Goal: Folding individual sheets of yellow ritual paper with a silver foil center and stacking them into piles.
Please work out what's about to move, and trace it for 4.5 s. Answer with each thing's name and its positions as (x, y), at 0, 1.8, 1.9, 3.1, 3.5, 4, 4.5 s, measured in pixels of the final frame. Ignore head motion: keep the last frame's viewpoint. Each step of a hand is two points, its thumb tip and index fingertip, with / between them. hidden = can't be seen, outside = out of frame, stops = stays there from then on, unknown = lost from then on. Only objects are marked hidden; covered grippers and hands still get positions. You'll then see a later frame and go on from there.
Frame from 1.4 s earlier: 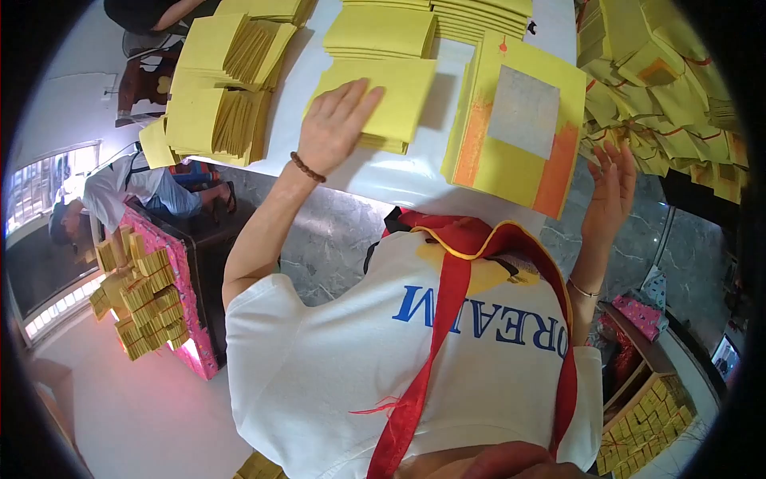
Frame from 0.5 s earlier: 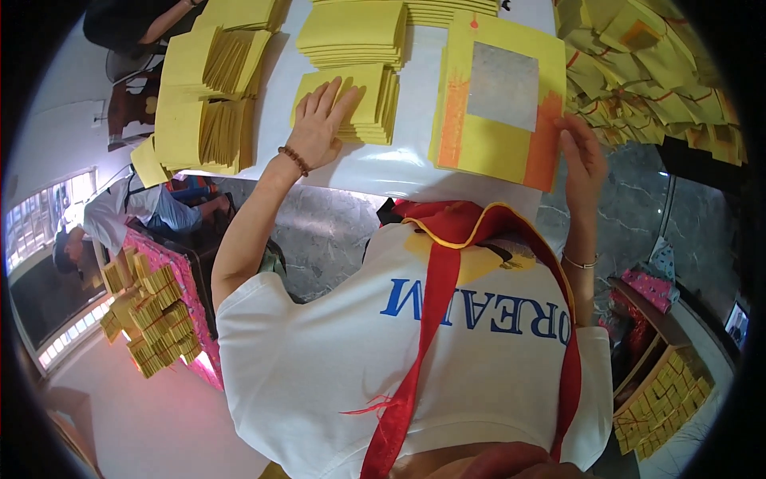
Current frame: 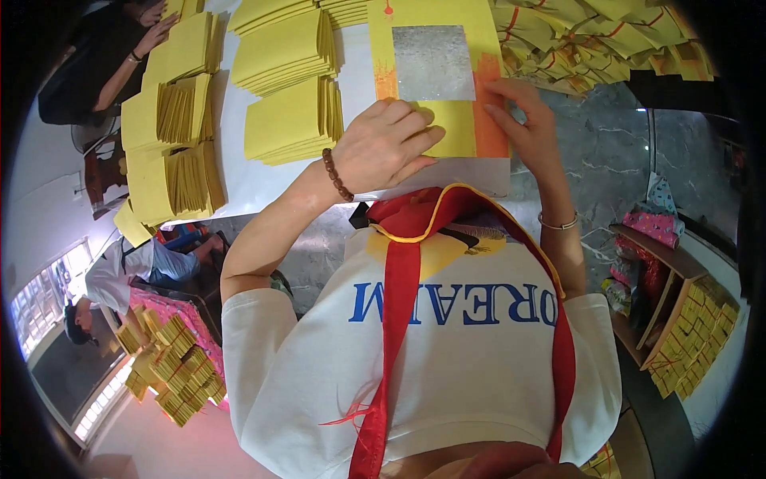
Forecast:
yellow ritual paper with silver foil: (436, 72) (439, 72) (440, 78) (441, 87) (445, 89) (441, 89) (435, 89)
left hand: (427, 159)/(441, 131) (383, 102)/(408, 73) (383, 113)/(408, 85) (393, 98)/(377, 65) (459, 113)/(459, 69) (444, 116)/(445, 74) (443, 129)/(463, 91)
right hand: (491, 106)/(491, 85) (503, 110)/(500, 93) (509, 123)/(505, 106) (490, 99)/(488, 83) (491, 101)/(490, 86) (447, 123)/(450, 81) (510, 87)/(508, 52)

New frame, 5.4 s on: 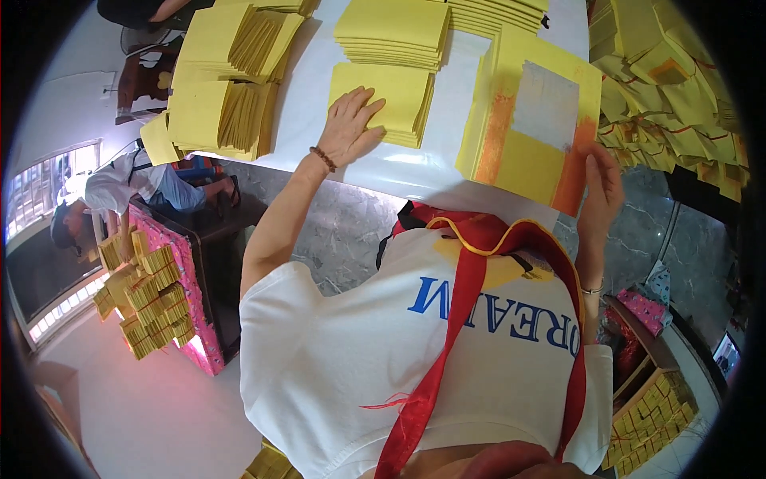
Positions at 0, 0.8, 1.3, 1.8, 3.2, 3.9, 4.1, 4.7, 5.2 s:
left hand: (379, 128)/(381, 103) (495, 172)/(507, 156) (519, 154)/(516, 148) (515, 148)/(510, 148) (489, 128)/(492, 110) (503, 126)/(497, 71) (549, 177)/(569, 132) (530, 160)/(538, 113) (521, 160)/(546, 127)
right hand: (593, 159)/(591, 143) (573, 160)/(579, 145) (590, 159)/(572, 152) (593, 157)/(576, 145) (574, 156)/(578, 139) (567, 152)/(575, 133) (567, 152)/(576, 134) (533, 150)/(547, 110) (550, 158)/(562, 109)

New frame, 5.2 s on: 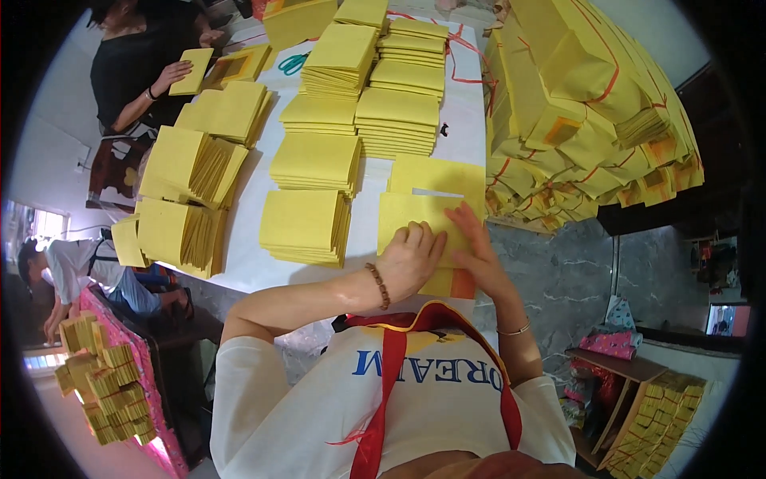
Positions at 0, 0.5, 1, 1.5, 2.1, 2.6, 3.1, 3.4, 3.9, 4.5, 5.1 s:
yellow ritual paper with silver foil: (429, 230) (307, 192) (306, 224) (304, 217) stops
yellow ritual paper with silver foil: hidden (435, 227) (435, 227) (435, 227) (437, 227) (436, 227) (436, 227) (436, 227) (437, 226) (435, 266) (437, 238)
left hand: (424, 263)/(441, 231) (297, 214)/(311, 186) (302, 246)/(316, 218) (303, 250)/(329, 221) (421, 288)/(427, 272) (422, 266)/(419, 264) (422, 259)/(418, 262) (422, 259)/(416, 265) (421, 259)/(416, 261) (384, 278)/(407, 270) (403, 243)/(396, 208)
right hand: (449, 255)/(453, 211) (494, 238)/(497, 213) (478, 240)/(476, 223) (482, 245)/(483, 227) (466, 257)/(463, 250) (478, 249)/(463, 250) (497, 248)/(464, 250) (505, 251)/(465, 250) (465, 270)/(459, 254) (468, 293)/(465, 280) (465, 259)/(473, 233)

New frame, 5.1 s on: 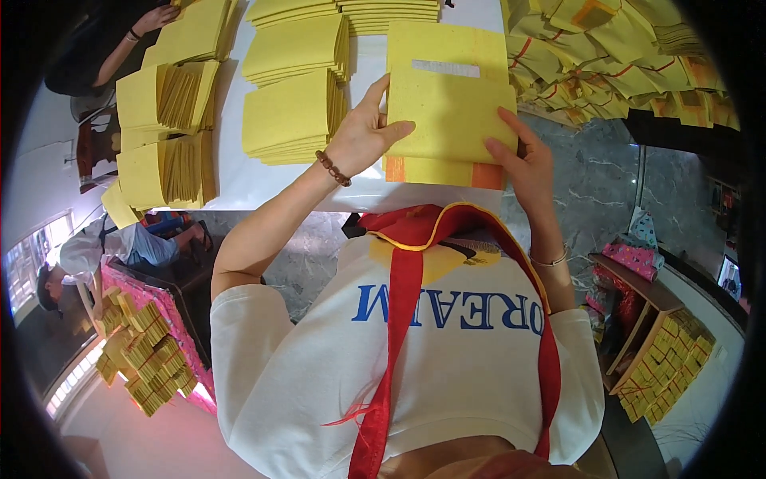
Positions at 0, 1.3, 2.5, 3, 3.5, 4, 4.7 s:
yellow ritual paper with silver foil: (451, 115) (448, 118) (307, 109) (309, 125) hidden hidden hidden
stack of folded yellow papers: (293, 120) (293, 120) (305, 125) (302, 131) (310, 149) (307, 98) (293, 113)
left hand: (409, 124)/(397, 85) (455, 163)/(468, 123) (283, 124)/(266, 110) (281, 148)/(289, 124) (295, 171)/(271, 117) (198, 142)/(211, 90) (234, 115)/(226, 96)
right hand: (489, 141)/(497, 111) (473, 168)/(482, 127) (330, 118)/(346, 98) (336, 138)/(366, 98) (324, 172)/(339, 114) (355, 102)/(316, 103) (359, 105)/(316, 105)

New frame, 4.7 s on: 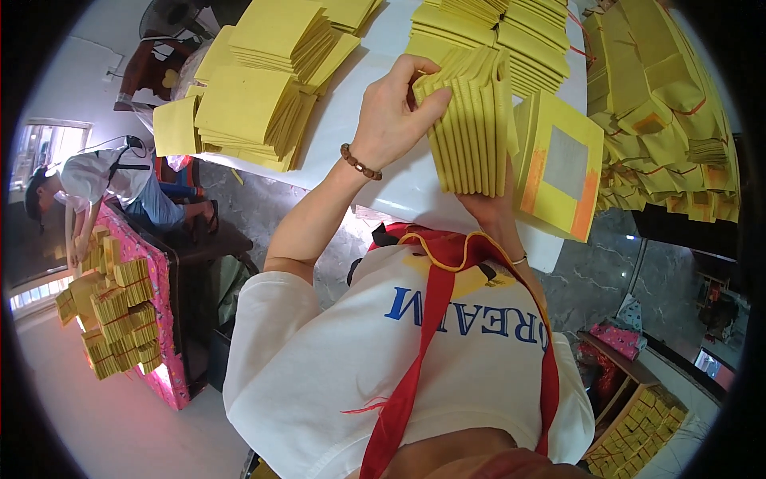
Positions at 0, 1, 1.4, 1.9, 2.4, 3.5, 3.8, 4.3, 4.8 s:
stack of folded yellow papers: (469, 122) (444, 135) (427, 130) (427, 128) (424, 120) stops
left hand: (444, 94)/(432, 73) (398, 114)/(395, 110) (394, 121)/(383, 118) (393, 108)/(367, 109) (525, 200)/(537, 181) (542, 211)/(549, 201) (539, 220)/(548, 206) (546, 190)/(539, 187) (544, 184)/(534, 186)
right hand: (504, 142)/(468, 125) (465, 148)/(459, 140) (450, 136)/(458, 125) (469, 153)/(467, 148) (589, 198)/(581, 193) (614, 205)/(580, 195) (610, 204)/(578, 193) (598, 210)/(580, 191) (565, 216)/(590, 175)

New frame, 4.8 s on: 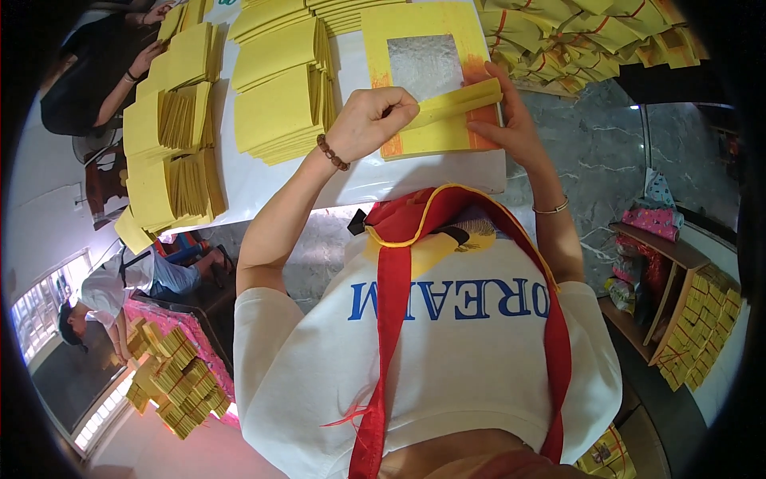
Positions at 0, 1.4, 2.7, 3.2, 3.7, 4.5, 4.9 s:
stack of folded yellow papers: (283, 115) (283, 115) (283, 115) (283, 115) (283, 115) (283, 115) (301, 124)
yellow ritual paper with silver foil: (429, 75) (442, 85) (434, 84) (431, 88) (436, 80) (289, 113) (308, 113)
left hand: (412, 109)/(407, 116) (401, 106)/(391, 107) (420, 91)/(420, 51) (442, 114)/(448, 77) (449, 116)/(456, 84) (283, 138)/(288, 111) (289, 144)/(276, 117)
right hand: (469, 127)/(482, 64) (482, 100)/(482, 75) (471, 86)/(475, 66) (453, 155)/(451, 119) (512, 109)/(498, 89) (331, 137)/(347, 129) (325, 117)/(339, 97)

